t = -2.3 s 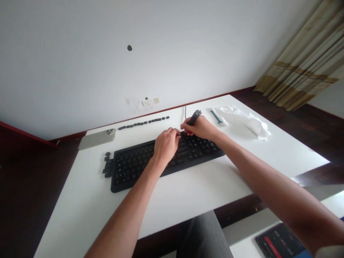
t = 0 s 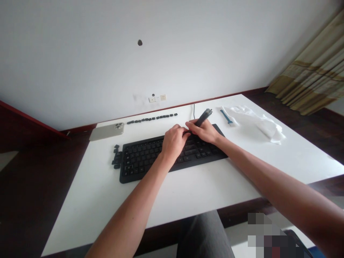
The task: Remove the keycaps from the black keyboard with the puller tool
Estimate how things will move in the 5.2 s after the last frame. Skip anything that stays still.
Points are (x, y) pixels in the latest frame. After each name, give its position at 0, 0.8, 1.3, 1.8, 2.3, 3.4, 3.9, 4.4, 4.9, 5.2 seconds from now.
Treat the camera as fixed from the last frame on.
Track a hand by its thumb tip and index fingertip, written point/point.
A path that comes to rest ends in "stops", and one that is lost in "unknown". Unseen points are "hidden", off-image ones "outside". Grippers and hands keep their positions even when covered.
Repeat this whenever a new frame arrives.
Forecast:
dark keycap puller tool: (202, 119) (203, 118) (203, 119) (212, 112) (203, 118) (198, 117) (206, 113) (216, 108) stops
small black keycap: hidden hidden hidden hidden hidden hidden (188, 132) (178, 127) (178, 121) (178, 118)
left hand: (188, 134)/(188, 133) (188, 134)/(188, 135) (187, 134)/(188, 135) (188, 135)/(188, 134) (187, 135)/(187, 135) (188, 134)/(190, 134) (187, 134)/(188, 134) (180, 128)/(181, 125) (183, 112)/(185, 112) (180, 114)/(181, 115)
right hand: (186, 124)/(196, 132) (187, 122)/(197, 131) (186, 123)/(197, 131) (192, 115)/(201, 126) (188, 120)/(191, 129) (186, 121)/(194, 132) (190, 115)/(194, 128) (201, 108)/(201, 121) stops

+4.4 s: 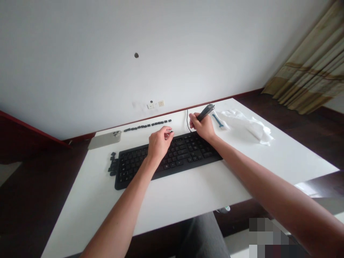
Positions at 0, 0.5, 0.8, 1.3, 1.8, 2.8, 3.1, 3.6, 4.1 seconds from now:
dark keycap puller tool: (204, 113) (204, 113) (203, 112) (203, 112) (203, 113) (192, 126) (188, 123) (192, 120) (192, 121)
small black keycap: (170, 132) (171, 126) (172, 123) (172, 118) stops
left hand: (173, 133)/(173, 130) (176, 117)/(178, 117) (174, 119)/(175, 120) (175, 119)/(175, 117) (143, 134)/(143, 136) (184, 138)/(185, 137) stops
right hand: (190, 113)/(192, 125) (192, 113)/(192, 124) (192, 114)/(192, 124) (192, 114)/(192, 124) (191, 114)/(192, 125) (183, 127)/(190, 132) (183, 126)/(190, 133) (182, 128)/(192, 136) (182, 129)/(191, 134)

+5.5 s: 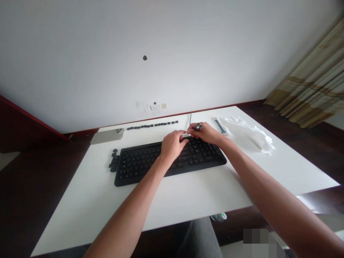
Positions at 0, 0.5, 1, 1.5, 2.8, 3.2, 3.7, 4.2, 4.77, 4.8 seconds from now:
dark keycap puller tool: (197, 128) (199, 134) (199, 133) (199, 130) (199, 124) (193, 132) (194, 127) (200, 123) stops
right hand: (189, 131)/(191, 135) (200, 136)/(194, 138) (187, 136)/(195, 140) (186, 131)/(194, 139) (190, 122)/(194, 131) (192, 134)/(189, 135) (190, 130)/(194, 139) stops

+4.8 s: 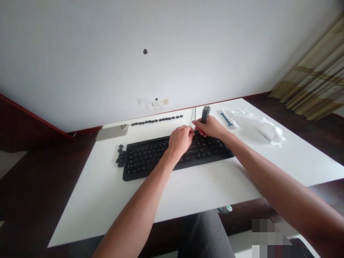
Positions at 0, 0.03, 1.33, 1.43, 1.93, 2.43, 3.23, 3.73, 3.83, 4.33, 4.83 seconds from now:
dark keycap puller tool: (204, 117) (204, 117) (208, 120) (209, 118) (210, 121) (206, 121) (208, 122) stops

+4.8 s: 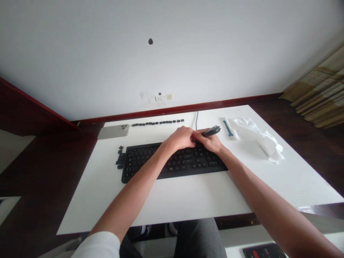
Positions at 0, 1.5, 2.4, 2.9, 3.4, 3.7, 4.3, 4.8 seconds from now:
dark keycap puller tool: (210, 133) (219, 127) hidden hidden (228, 120) (228, 120) (207, 134) (209, 135)
small black keycap: hidden (195, 140) (188, 119) stops
left hand: (192, 145)/(191, 145) (192, 144)/(193, 144) (187, 121)/(190, 122) (185, 121)/(189, 117) (198, 141)/(198, 140) (196, 142)/(197, 142) stops
right hand: (193, 132)/(192, 141) (200, 125)/(207, 137) unknown

